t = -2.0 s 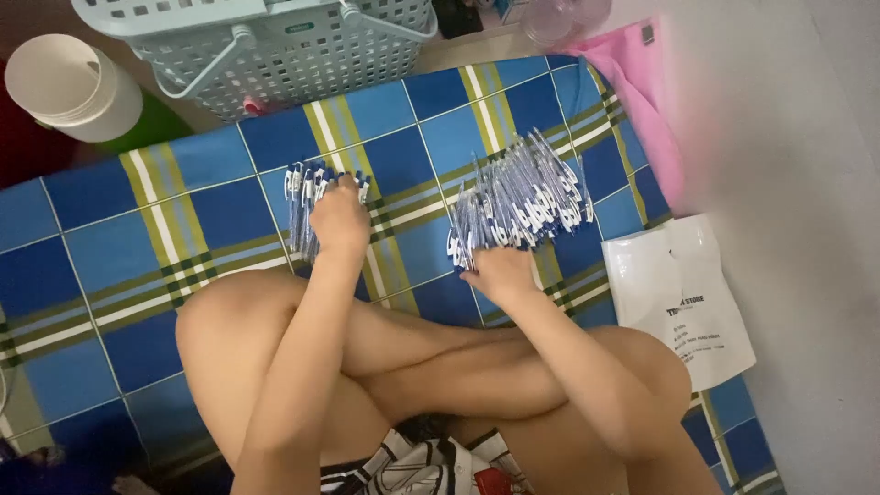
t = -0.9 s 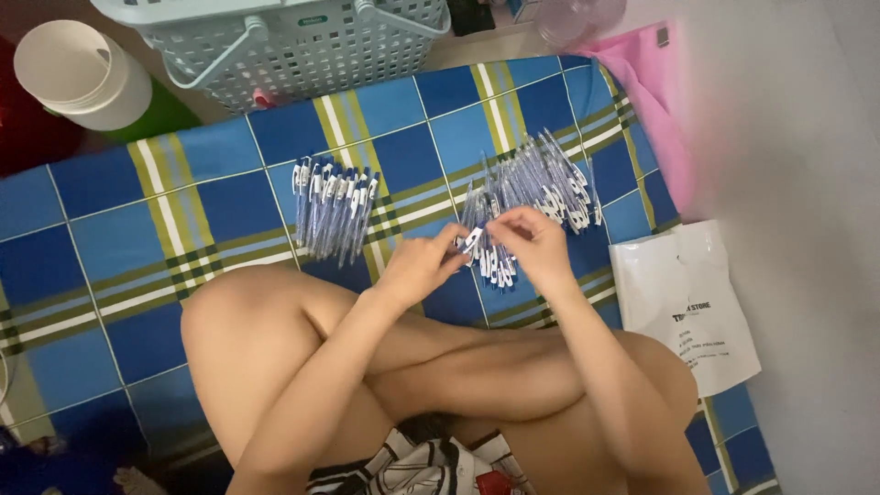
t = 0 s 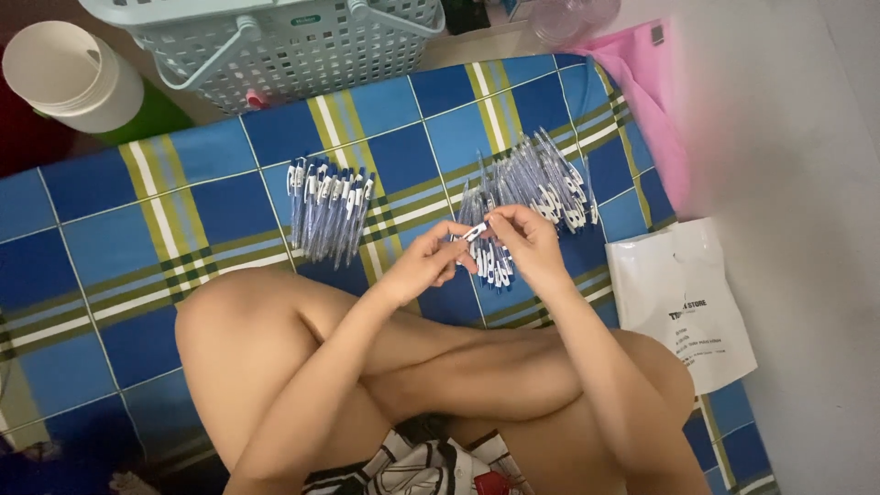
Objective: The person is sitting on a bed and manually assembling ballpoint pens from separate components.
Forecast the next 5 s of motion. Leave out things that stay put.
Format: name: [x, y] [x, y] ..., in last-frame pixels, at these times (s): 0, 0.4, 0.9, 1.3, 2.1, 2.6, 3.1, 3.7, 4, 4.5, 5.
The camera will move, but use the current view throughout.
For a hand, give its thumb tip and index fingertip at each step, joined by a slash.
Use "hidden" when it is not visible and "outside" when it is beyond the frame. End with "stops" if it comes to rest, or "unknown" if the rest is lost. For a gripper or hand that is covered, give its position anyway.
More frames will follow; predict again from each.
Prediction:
clear pen with white clip: [472, 234] [479, 247] [476, 246] [475, 244] [472, 245] [463, 227] [457, 212] [413, 205] [416, 238] [443, 233] [447, 240]
thin ink refill: hidden hidden hidden hidden hidden hidden [482, 224] [490, 203] [499, 206] [492, 217] [483, 225]
blue pen plunger: hidden hidden [506, 222] [518, 212] [548, 202] hidden hidden hidden hidden hidden hidden
left hand: [464, 243]/[478, 235] [483, 258]/[488, 252] [466, 249]/[483, 251] [467, 252]/[477, 239] [469, 253]/[477, 243] [452, 224]/[465, 220] [447, 212]/[459, 212] [408, 211]/[419, 193] [419, 217]/[421, 192] [443, 246]/[444, 227] [450, 251]/[452, 233]
right hand: [489, 217]/[484, 220] [490, 219]/[514, 259] [519, 203]/[518, 209] [540, 191]/[529, 192] [576, 189]/[564, 186] [491, 217]/[475, 223] [500, 222]/[493, 216] [525, 199]/[520, 202] [520, 198]/[515, 215] [533, 191]/[530, 209] [506, 208]/[508, 219]

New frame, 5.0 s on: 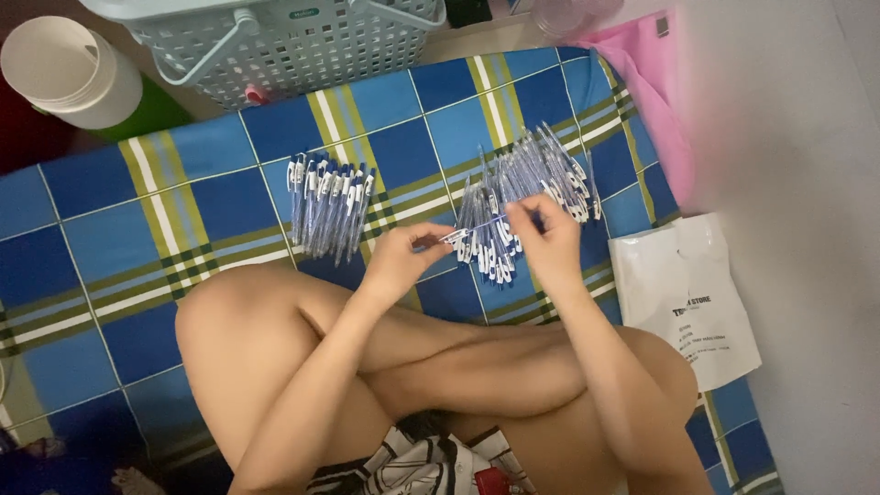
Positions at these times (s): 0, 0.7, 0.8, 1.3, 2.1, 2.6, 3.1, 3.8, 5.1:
clear pen with white clip: [448, 238] [455, 243] [451, 238] [448, 234] [447, 231] [446, 228] [454, 236] [454, 238] [329, 186]
blue pen plunger: hidden hidden hidden hidden hidden [484, 209] [483, 211] [471, 230] hidden
left hand: [451, 249]/[453, 231] [457, 256]/[458, 240] [449, 252]/[449, 236] [448, 244]/[447, 232] [445, 242]/[444, 230] [444, 238]/[441, 226] [452, 249]/[452, 233] [452, 247]/[455, 235] [339, 206]/[332, 191]
right hand: [508, 206]/[510, 217] [499, 221]/[485, 217] [474, 236]/[471, 230] [444, 304]/[437, 278] [433, 299]/[433, 293] [492, 223]/[481, 209] [495, 202]/[495, 191] [473, 226]/[474, 227] [477, 259]/[492, 271]

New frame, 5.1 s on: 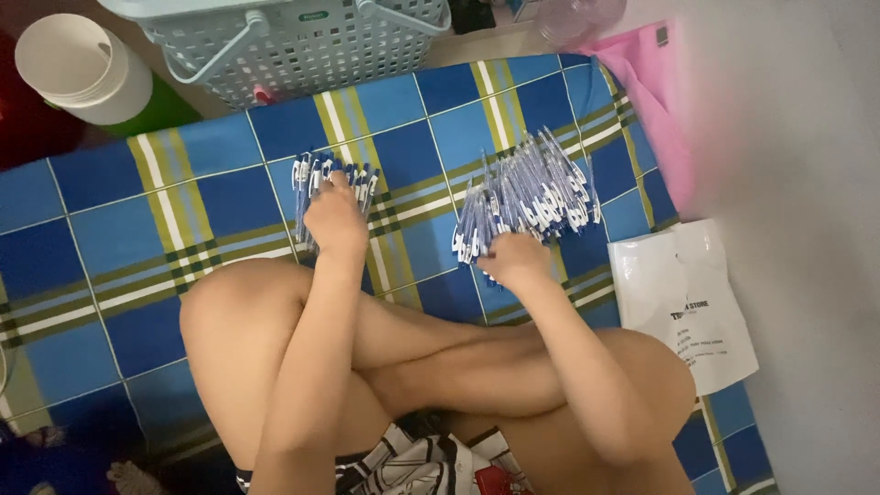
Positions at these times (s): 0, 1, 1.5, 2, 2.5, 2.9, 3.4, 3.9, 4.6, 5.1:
clear pen with white clip: hidden [462, 240] [463, 237] [451, 230] [445, 221] [414, 203] [417, 220] [416, 239] [443, 238] [448, 238]
thin ink refill: hidden hidden hidden hidden hidden [458, 211] [480, 208] [480, 212] [474, 218] hidden
left hand: [343, 205]/[337, 190] [465, 254]/[465, 231] [462, 247]/[464, 235] [435, 225]/[443, 226] [430, 210]/[435, 210] [401, 200]/[413, 193] [423, 225]/[420, 191] [426, 223]/[428, 194] [441, 251]/[442, 234] [442, 253]/[444, 235]
right hand: [479, 261]/[494, 272] [472, 220]/[477, 223] [509, 190]/[497, 187] [467, 222]/[450, 227] [465, 220]/[447, 228] [487, 218]/[482, 205] [490, 204]/[486, 209] [483, 206]/[481, 216] [496, 199]/[496, 213] [484, 233]/[460, 222]

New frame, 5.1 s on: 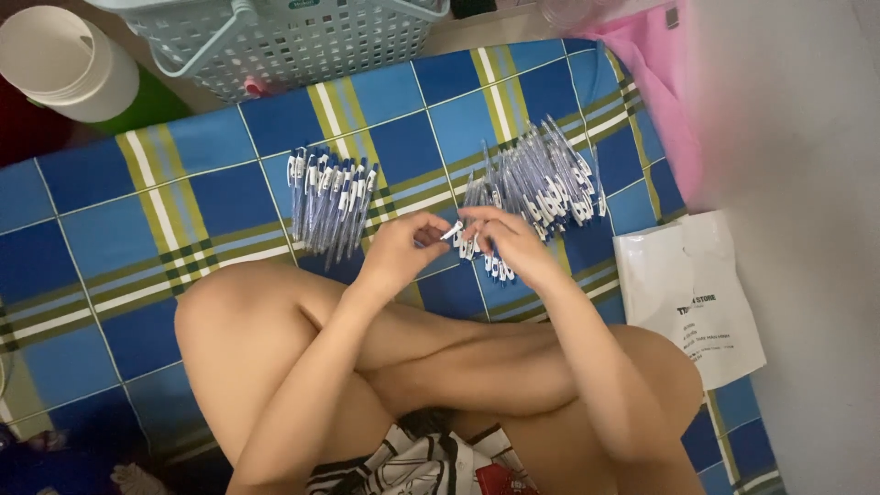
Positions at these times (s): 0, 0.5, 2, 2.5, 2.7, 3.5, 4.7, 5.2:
clear pen with white clip: [450, 234] [458, 242] [319, 175] hidden hidden hidden hidden hidden
clear pen with white clip: hidden hidden hidden hidden hidden [477, 232] [450, 223] [448, 212]
left hand: [444, 249]/[446, 231] [456, 258]/[458, 239] [325, 208]/[317, 185] [354, 204]/[342, 181] [384, 216]/[371, 183] [465, 239]/[481, 224] [437, 224]/[449, 220] [438, 207]/[448, 212]
right hand: [487, 228]/[462, 216] [484, 202]/[467, 193] [497, 246]/[506, 260] [489, 249]/[498, 256] [486, 246]/[497, 260] [475, 248]/[477, 247] [491, 215]/[479, 212] [468, 220]/[457, 217]

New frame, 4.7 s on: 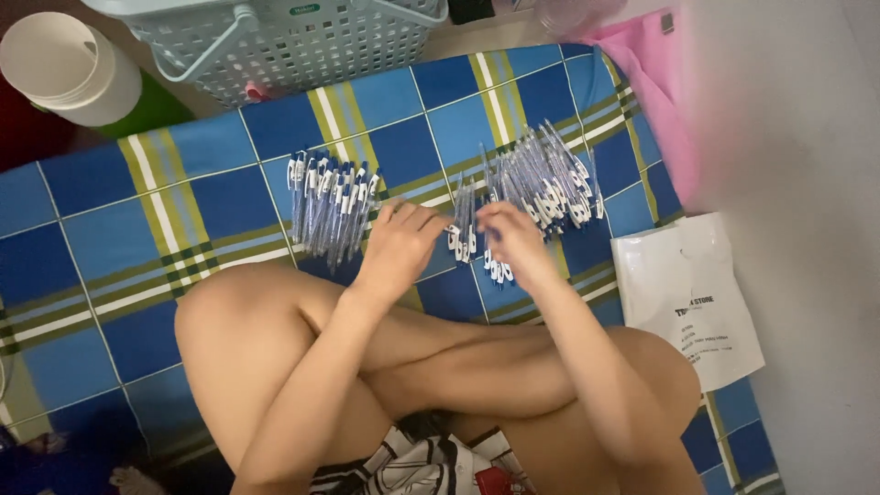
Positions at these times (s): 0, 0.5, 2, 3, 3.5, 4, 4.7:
clear pen with white clip: [448, 226] [445, 215] [411, 215] [448, 232] [457, 239] [451, 229] [422, 211]
left hand: [435, 226]/[447, 223] [436, 210]/[446, 214] [414, 208]/[417, 183] [448, 240]/[455, 226] [456, 248]/[461, 232] [446, 241]/[452, 226] [423, 222]/[423, 221]
right hand: [488, 218]/[477, 215] [466, 223]/[456, 220] [489, 209]/[488, 201] [470, 215]/[464, 214] [495, 201]/[488, 196] [474, 219]/[477, 213] [465, 217]/[473, 236]

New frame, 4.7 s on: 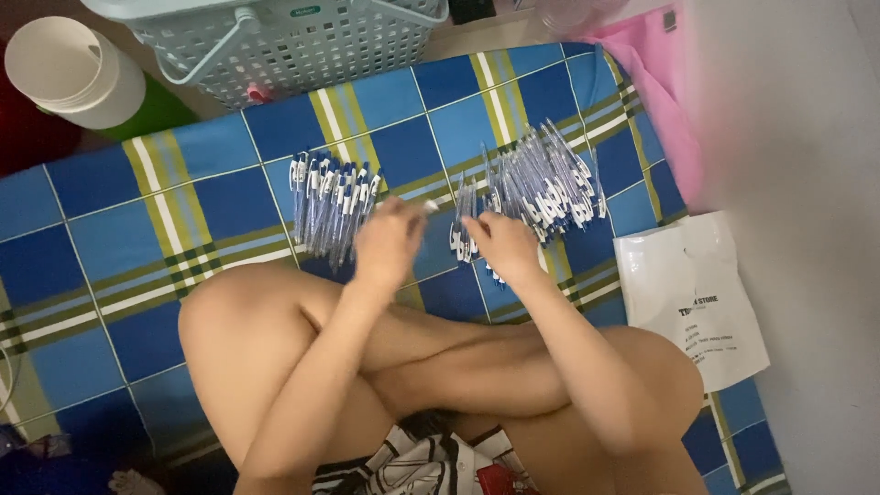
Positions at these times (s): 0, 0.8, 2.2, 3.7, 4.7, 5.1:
clear pen with white clip: [424, 210] [311, 179] hidden hidden hidden hidden
clear pen with white clip: hidden hidden [462, 219] [408, 193] [445, 233] [446, 237]
thin ink refill: hidden hidden hidden [470, 199] [480, 215] [479, 215]
left hand: [425, 221]/[424, 220] [325, 195]/[324, 186] [453, 227]/[460, 226] [401, 197]/[401, 191] [438, 243]/[443, 231] [439, 249]/[442, 234]
right hand: [467, 216]/[475, 235] [462, 248]/[476, 251] [509, 178]/[503, 178] [501, 198]/[492, 188] [518, 183]/[500, 191] [510, 183]/[491, 194]

